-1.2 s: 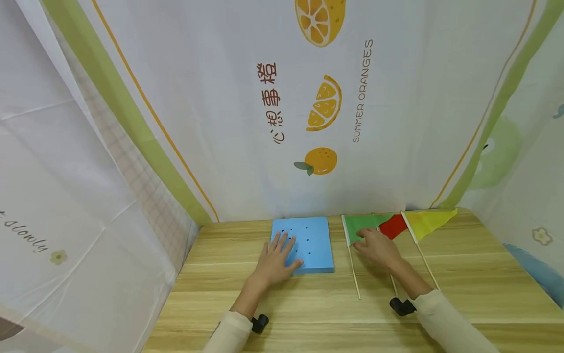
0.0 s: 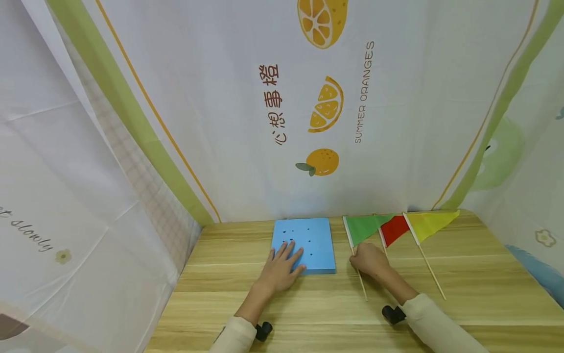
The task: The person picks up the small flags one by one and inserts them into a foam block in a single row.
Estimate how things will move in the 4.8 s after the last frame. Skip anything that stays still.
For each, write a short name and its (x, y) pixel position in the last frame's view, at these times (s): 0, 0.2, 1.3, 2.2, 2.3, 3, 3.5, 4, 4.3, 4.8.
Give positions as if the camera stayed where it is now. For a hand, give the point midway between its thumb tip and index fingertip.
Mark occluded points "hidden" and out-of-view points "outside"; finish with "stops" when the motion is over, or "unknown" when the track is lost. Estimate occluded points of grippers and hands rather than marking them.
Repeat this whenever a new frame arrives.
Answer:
green pennant flag on a stick: (357, 230) (354, 230) (355, 221) (347, 186) (347, 185) (345, 185) (335, 181) (328, 175) (323, 173) (319, 176)
right hand: (355, 262) (356, 262) (352, 253) (344, 233) (343, 230) (335, 218) (326, 211) (316, 205) (310, 203) (305, 203)

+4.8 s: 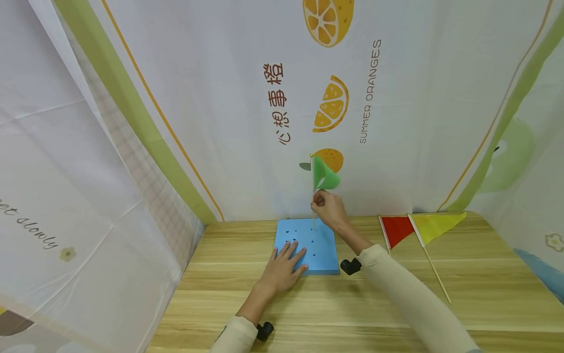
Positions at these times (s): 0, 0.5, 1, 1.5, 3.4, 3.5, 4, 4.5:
green pennant flag on a stick: (323, 176) (321, 179) (316, 185) (317, 186) (314, 192) stops
right hand: (308, 203) (306, 205) (304, 209) (306, 211) (392, 240) (393, 242) (388, 256) (390, 263)

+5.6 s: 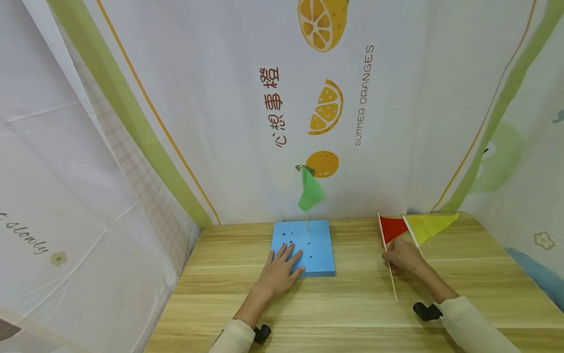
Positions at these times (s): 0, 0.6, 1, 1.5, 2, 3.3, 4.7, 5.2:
red pennant flag on a stick: (389, 230) (377, 225) (371, 220) (366, 213) (362, 206) (352, 190) (336, 176) (325, 177)
right hand: (385, 261) (380, 255) (375, 251) (370, 246) (365, 239) (348, 226) (325, 218) (315, 217)

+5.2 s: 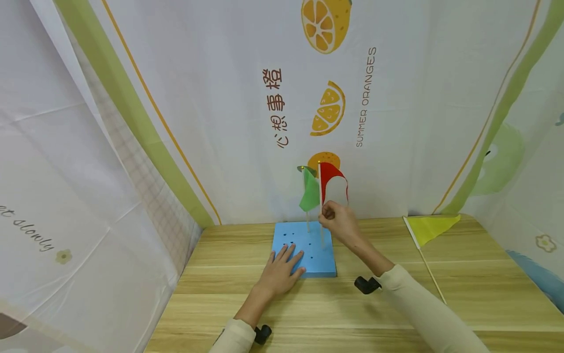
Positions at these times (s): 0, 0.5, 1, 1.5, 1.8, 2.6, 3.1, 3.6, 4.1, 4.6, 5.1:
red pennant flag on a stick: (327, 177) (318, 178) (313, 182) (313, 183) (312, 188) (313, 188) (314, 196) stops
right hand: (317, 217) (308, 217) (304, 218) (303, 219) (303, 222) (303, 223) (310, 222) (327, 228) (350, 229) (381, 229) (402, 235)

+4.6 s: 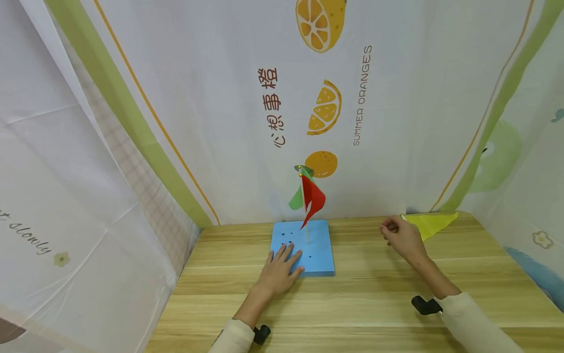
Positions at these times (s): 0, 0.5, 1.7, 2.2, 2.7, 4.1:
yellow pennant flag on a stick: (426, 226) (426, 226) (422, 228) (425, 228) (430, 232) (409, 215)
right hand: (378, 228) (400, 233) (419, 257) (421, 260) (419, 262) (405, 241)

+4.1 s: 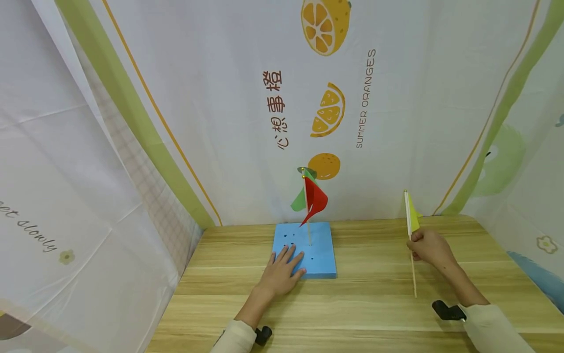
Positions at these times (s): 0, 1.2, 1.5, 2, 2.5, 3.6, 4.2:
yellow pennant flag on a stick: (412, 218) (405, 201) (402, 197) (395, 192) (386, 188) (360, 186) (345, 186)
right hand: (407, 244) (393, 232) (389, 228) (382, 224) (372, 220) (343, 219) (327, 219)

